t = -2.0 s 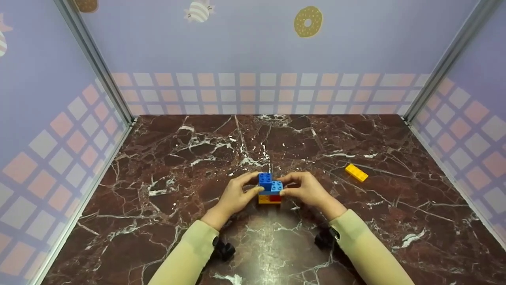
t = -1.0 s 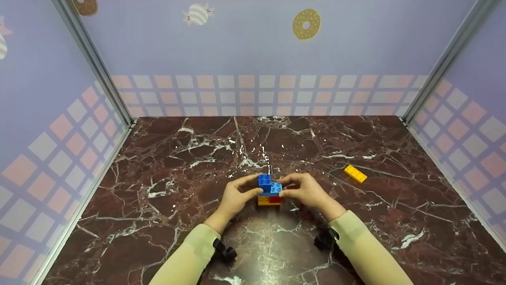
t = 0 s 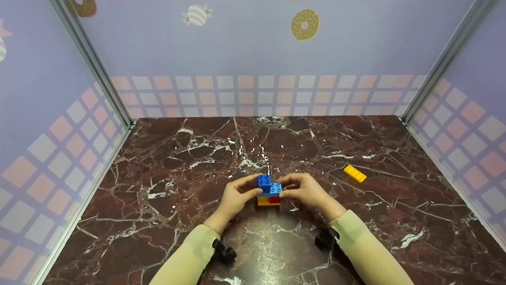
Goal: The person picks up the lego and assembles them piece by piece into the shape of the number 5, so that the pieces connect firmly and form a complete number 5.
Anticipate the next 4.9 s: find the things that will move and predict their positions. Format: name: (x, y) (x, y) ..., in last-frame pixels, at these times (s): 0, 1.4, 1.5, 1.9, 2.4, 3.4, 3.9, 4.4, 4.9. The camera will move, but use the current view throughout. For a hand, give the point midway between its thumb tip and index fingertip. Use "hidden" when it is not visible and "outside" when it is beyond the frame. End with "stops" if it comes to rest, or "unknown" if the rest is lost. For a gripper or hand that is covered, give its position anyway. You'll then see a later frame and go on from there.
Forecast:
flat yellow lego brick: (355, 173) (355, 173) (355, 173) (355, 173) (355, 173) (354, 173) (352, 172) (353, 171) (343, 169)
right hand: (275, 185) (298, 168) (301, 167) (314, 161) (332, 155) (349, 161) (350, 166) (350, 169) (339, 165)

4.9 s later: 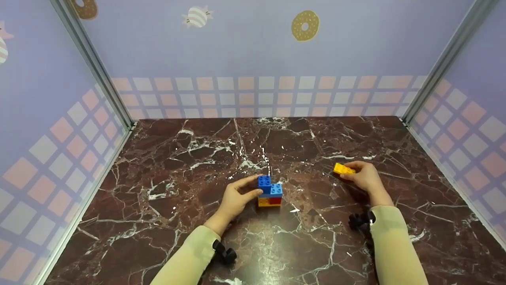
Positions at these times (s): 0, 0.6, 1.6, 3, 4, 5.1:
flat yellow lego brick: (344, 169) (328, 167) (308, 162) (277, 178) (274, 181) (274, 182)
right hand: (340, 166) (325, 164) (307, 159) (276, 175) (273, 178) (273, 179)

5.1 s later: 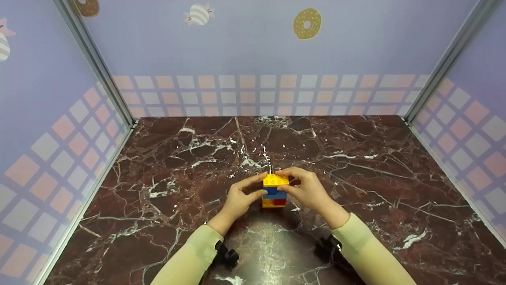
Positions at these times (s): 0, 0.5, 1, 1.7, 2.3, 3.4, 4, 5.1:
multicolored lego assembly: (274, 195) (274, 195) (274, 195) (274, 195) (274, 194) (274, 189) (274, 184) (272, 178)
flat yellow lego brick: (276, 180) (276, 180) (276, 181) (276, 181) (275, 179) (275, 170) (274, 164) (271, 160)

